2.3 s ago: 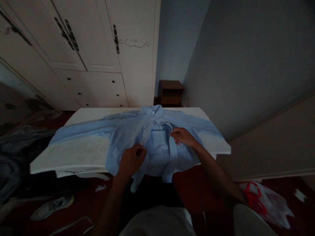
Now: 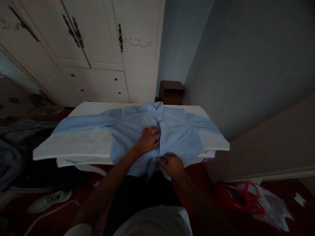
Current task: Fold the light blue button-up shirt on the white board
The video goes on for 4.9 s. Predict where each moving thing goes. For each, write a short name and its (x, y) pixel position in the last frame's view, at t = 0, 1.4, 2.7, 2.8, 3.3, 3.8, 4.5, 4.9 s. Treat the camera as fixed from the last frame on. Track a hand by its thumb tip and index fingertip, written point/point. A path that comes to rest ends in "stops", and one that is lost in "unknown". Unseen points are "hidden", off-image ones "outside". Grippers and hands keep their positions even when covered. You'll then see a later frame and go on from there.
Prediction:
left hand: (159, 141)/(161, 138) (149, 157)/(151, 150) (135, 109)/(133, 109) (135, 107)/(133, 107) (134, 99)/(131, 100) (146, 104)/(144, 100) (146, 105)/(151, 103) (150, 104)/(151, 104)
right hand: (158, 158)/(162, 161) (163, 167)/(163, 168) (159, 108)/(159, 105) (159, 106)/(159, 104) (157, 101)/(158, 99) (158, 104)/(159, 99) (160, 104)/(154, 100) (156, 104)/(153, 106)

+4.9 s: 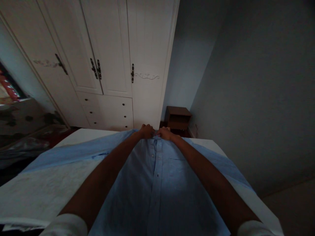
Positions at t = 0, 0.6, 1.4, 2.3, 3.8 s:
light blue button-up shirt: (156, 182) (156, 182) (152, 192) (155, 197) (155, 212)
left hand: (153, 135)/(154, 135) (152, 131)/(152, 127) outside outside outside
right hand: (160, 136)/(157, 137) (160, 134)/(157, 132) (168, 185)/(162, 178) outside outside

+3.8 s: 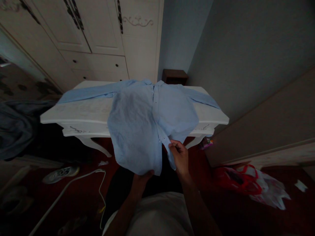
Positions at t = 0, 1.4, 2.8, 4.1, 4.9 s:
right hand: (170, 144)/(168, 143) (162, 116)/(162, 118) (156, 140)/(155, 143) (159, 143)/(157, 141) (159, 141)/(157, 137)

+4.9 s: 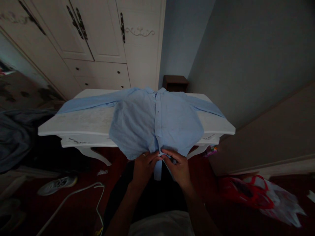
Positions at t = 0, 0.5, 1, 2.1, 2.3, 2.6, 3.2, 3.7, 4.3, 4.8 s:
left hand: (161, 157)/(161, 154) (157, 157)/(162, 152) (158, 155)/(163, 153) (162, 154)/(164, 152) (163, 152)/(165, 151) (162, 150)/(163, 148) (157, 150)/(160, 148) (157, 150)/(158, 149) (158, 149)/(160, 150) (162, 157)/(165, 149)
right hand: (163, 155)/(161, 150) (163, 154)/(162, 149) (165, 153)/(164, 147) (166, 150)/(165, 145) (168, 149)/(165, 144) (167, 152)/(163, 144) (162, 153)/(159, 144) (159, 153)/(157, 144) (163, 153)/(160, 145) (166, 152)/(166, 147)

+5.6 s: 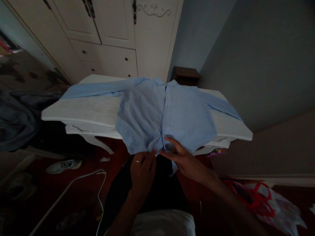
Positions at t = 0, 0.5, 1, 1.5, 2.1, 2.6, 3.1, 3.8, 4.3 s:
left hand: (153, 155)/(156, 150) (158, 151)/(160, 145) (162, 149)/(163, 147) (170, 152)/(173, 147) (169, 152)/(175, 145) (167, 153)/(175, 146) (167, 153)/(177, 146) (167, 156)/(178, 147) (166, 150)/(172, 143)
right hand: (175, 157)/(160, 151) (177, 155)/(164, 157) (181, 151)/(179, 155) (181, 154)/(177, 156) (179, 154)/(176, 155) (176, 154)/(175, 155) (177, 154)/(175, 153) (175, 153)/(174, 156) (170, 148)/(169, 147)

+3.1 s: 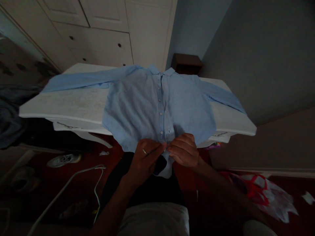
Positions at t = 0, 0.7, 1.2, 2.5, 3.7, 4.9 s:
left hand: (158, 153)/(168, 145) (157, 156)/(170, 146) (157, 149)/(164, 141) (156, 150)/(164, 143) (153, 145)/(156, 142) (154, 140)/(156, 140)
right hand: (169, 154)/(167, 152) (168, 152)/(167, 155) (162, 147)/(161, 146) (166, 146)/(166, 147) (162, 143)/(162, 142) (160, 139)/(160, 141)

